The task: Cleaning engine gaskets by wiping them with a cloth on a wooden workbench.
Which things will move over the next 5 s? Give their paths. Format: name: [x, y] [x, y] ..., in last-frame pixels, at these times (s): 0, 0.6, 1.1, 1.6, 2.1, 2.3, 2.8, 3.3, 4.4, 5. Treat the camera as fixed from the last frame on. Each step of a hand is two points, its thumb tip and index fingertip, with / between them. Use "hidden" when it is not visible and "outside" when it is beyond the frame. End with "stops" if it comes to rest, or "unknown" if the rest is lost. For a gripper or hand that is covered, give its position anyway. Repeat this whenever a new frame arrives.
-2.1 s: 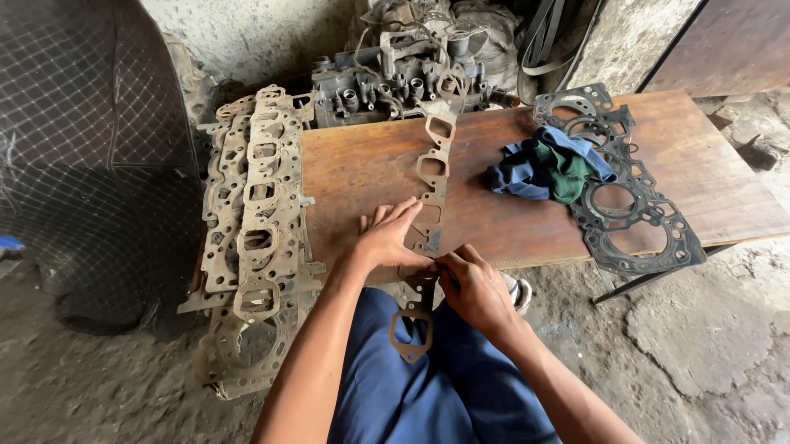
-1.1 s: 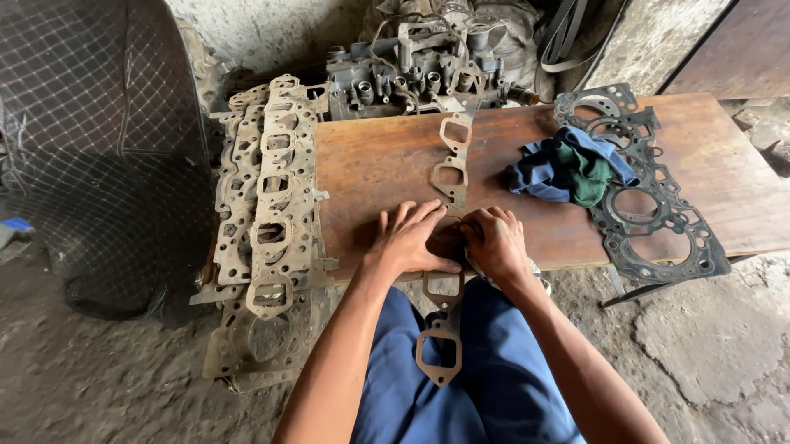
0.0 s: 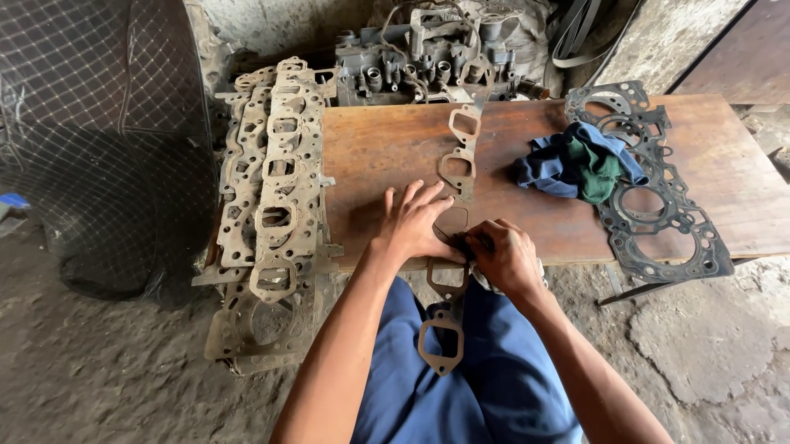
small dark scrubbing pad: [467, 243] [468, 205] [470, 233] [459, 240] [443, 229] [447, 234] [472, 244] [450, 234] [443, 227] [443, 216]
left hand: [463, 259]/[450, 202] [465, 261]/[451, 201] [464, 262]/[450, 201] [462, 259]/[452, 199] [455, 258]/[452, 197] [459, 259]/[452, 197] [466, 260]/[450, 196] [465, 260]/[450, 196] [457, 258]/[443, 178] [457, 257]/[444, 176]
right hand: [469, 241]/[470, 236] [469, 201]/[471, 196] [472, 230]/[469, 225] [463, 237]/[462, 232] [435, 223]/[436, 219] [445, 231]/[444, 229] [473, 240]/[471, 234] [448, 229]/[449, 225] [437, 227]/[437, 221] [443, 218]/[438, 209]

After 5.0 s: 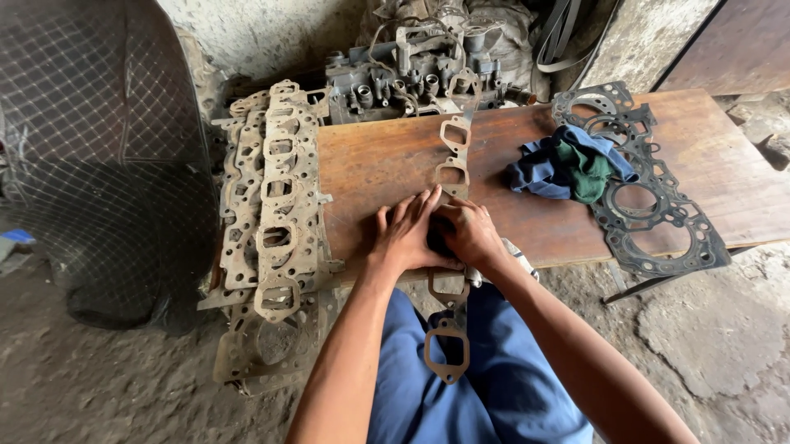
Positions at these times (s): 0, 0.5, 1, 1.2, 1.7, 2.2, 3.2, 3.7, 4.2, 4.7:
small dark scrubbing pad: [439, 226] [442, 241] [442, 217] [442, 214] [441, 240] [441, 224] [464, 224] [446, 217] [441, 218] [463, 214]
left hand: [456, 266]/[438, 186] [454, 266]/[437, 187] [461, 265]/[436, 186] [462, 264]/[435, 187] [461, 268]/[434, 187] [465, 266]/[432, 188] [464, 267]/[438, 213] [462, 266]/[439, 213] [462, 267]/[435, 227] [463, 266]/[435, 228]
right hand: [440, 228]/[434, 219] [440, 239]/[435, 234] [440, 219]/[438, 210] [445, 218]/[441, 208] [439, 237]/[433, 234] [445, 219]/[447, 219] [462, 219]/[464, 218] [444, 211]/[446, 212] [441, 212]/[439, 208] [459, 214]/[462, 209]

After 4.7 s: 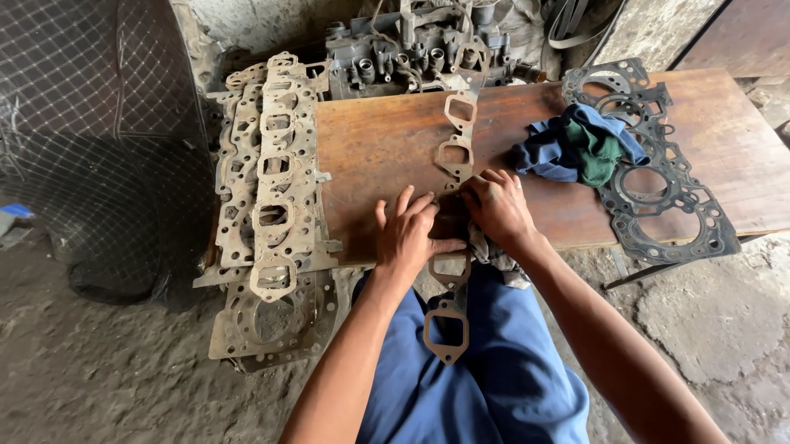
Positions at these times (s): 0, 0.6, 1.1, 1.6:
small dark scrubbing pad: [467, 196] [441, 200] [442, 199] [445, 195]
left hand: [464, 249]/[437, 209] [465, 248]/[438, 207] [454, 248]/[433, 216] [437, 235]/[431, 224]
right hand: [462, 196]/[465, 191] [437, 193]/[442, 189] [436, 197]/[443, 191] [442, 194]/[450, 190]

